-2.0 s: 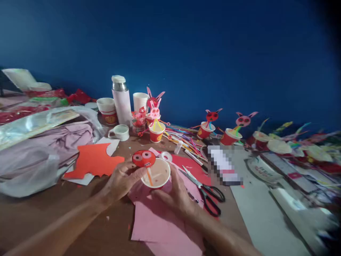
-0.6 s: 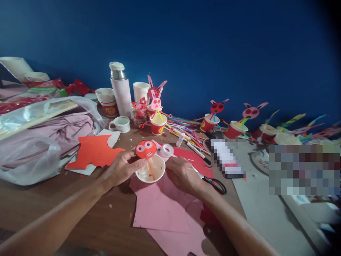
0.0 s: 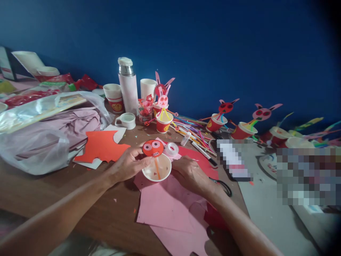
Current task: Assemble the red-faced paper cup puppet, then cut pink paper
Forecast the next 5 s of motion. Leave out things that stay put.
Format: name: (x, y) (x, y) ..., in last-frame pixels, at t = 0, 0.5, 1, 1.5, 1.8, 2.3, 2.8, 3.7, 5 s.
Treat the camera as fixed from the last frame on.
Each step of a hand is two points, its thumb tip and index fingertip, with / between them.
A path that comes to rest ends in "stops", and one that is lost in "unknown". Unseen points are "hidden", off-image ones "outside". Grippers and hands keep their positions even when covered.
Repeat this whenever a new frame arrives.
red paper cup with white inside: (157, 168) (156, 168) (157, 168) (158, 171) (158, 170) (156, 169) (159, 164) (156, 162) (164, 164)
red paper face on straws: (153, 149) (160, 147) (157, 148) (155, 150) (156, 149) (157, 149) (167, 147) (170, 150) (171, 148)
left hand: (155, 159)/(158, 155) (143, 170)/(146, 168) (143, 171)/(148, 171) (142, 172)/(149, 174) (140, 171)/(152, 168) (144, 168)/(156, 163) (143, 165)/(153, 158) (153, 161)/(160, 153) (163, 178)/(162, 146)
right hand: (171, 168)/(174, 175) (172, 169)/(174, 175) (172, 170)/(174, 176) (174, 170)/(176, 177) (177, 172)/(177, 177) (175, 174)/(174, 178) (163, 178)/(171, 173) (162, 175)/(169, 170) (170, 151)/(167, 146)

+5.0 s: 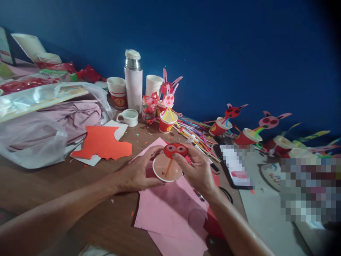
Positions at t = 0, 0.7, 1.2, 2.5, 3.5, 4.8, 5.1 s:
red paper cup with white inside: (167, 167) (164, 168) (164, 167) (164, 167) (168, 168) (157, 169) (156, 167)
red paper face on straws: (176, 151) (171, 157) (174, 151) (171, 153) (171, 166) (160, 145) (162, 144)
left hand: (165, 182)/(166, 147) (161, 181)/(165, 149) (150, 162)/(153, 161) (150, 171)/(151, 169) (158, 182)/(163, 143) (157, 162)/(156, 133) (156, 161)/(157, 132)
right hand: (175, 154)/(172, 149) (170, 161)/(165, 155) (174, 153)/(170, 149) (172, 159)/(168, 151) (187, 168)/(180, 146) (174, 167)/(169, 167) (172, 165)/(169, 166)

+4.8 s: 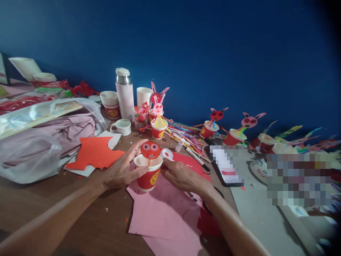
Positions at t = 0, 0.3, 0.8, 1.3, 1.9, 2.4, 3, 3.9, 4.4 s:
red paper cup with white inside: (148, 173) (147, 172) (147, 170) (139, 153) (137, 147) (140, 151) (143, 155) stops
red paper face on straws: (151, 150) (152, 149) (154, 148) (142, 137) (143, 134) (147, 141) (146, 138) (149, 134) (150, 133)
left hand: (148, 166)/(147, 140) (147, 165)/(147, 139) (147, 165)/(144, 137) (140, 152)/(136, 130) (140, 148)/(131, 127) (144, 154)/(142, 133) (143, 163)/(141, 133) (142, 161)/(140, 133) (130, 141)/(134, 131)
right hand: (165, 170)/(161, 171) (163, 168)/(161, 170) (165, 165)/(160, 159) (175, 161)/(169, 157) (175, 165)/(169, 160) (168, 156)/(163, 148) (147, 140)/(150, 146) (150, 140)/(149, 139) (156, 136)/(153, 136)

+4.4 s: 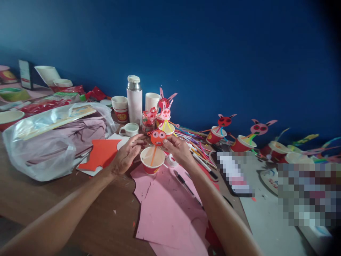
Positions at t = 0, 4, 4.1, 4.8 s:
left hand: (140, 145)/(143, 135) (131, 144)/(131, 155) (129, 146)/(129, 157) (145, 161)/(147, 159)
right hand: (164, 140)/(161, 140) outside outside (168, 169)/(166, 163)

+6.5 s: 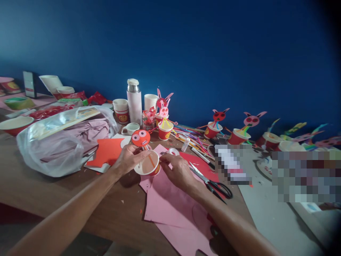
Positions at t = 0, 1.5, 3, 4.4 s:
red paper cup with white inside: (148, 164) (164, 160) (158, 174) (158, 174)
red paper face on straws: (141, 138) (150, 117) (152, 128) (159, 145)
left hand: (151, 151)/(149, 152) (170, 137)/(167, 137) (164, 143)/(164, 144) (172, 151)/(171, 150)
right hand: (163, 162)/(160, 161) (177, 158)/(177, 164) (173, 150)/(166, 148) (177, 150)/(175, 153)

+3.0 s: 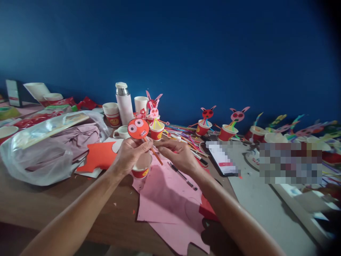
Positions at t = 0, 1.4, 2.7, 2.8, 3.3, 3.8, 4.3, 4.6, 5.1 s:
red paper face on straws: (139, 129) (145, 144) (157, 146) (155, 143) (154, 133) (138, 135) (142, 138) stops
left hand: (152, 142)/(152, 143) (159, 149)/(159, 149) (161, 160)/(165, 153) (160, 157)/(163, 153) (163, 151)/(160, 156) (158, 152)/(158, 149) (158, 154)/(156, 154) (160, 158)/(157, 160) (160, 159)/(158, 162)
right hand: (161, 148)/(155, 147) (165, 148)/(164, 152) (163, 159)/(166, 164) (162, 158)/(164, 162) (162, 158)/(163, 159) (162, 153)/(161, 154) (160, 154)/(158, 155) (160, 159)/(159, 160) (160, 161)/(163, 162)

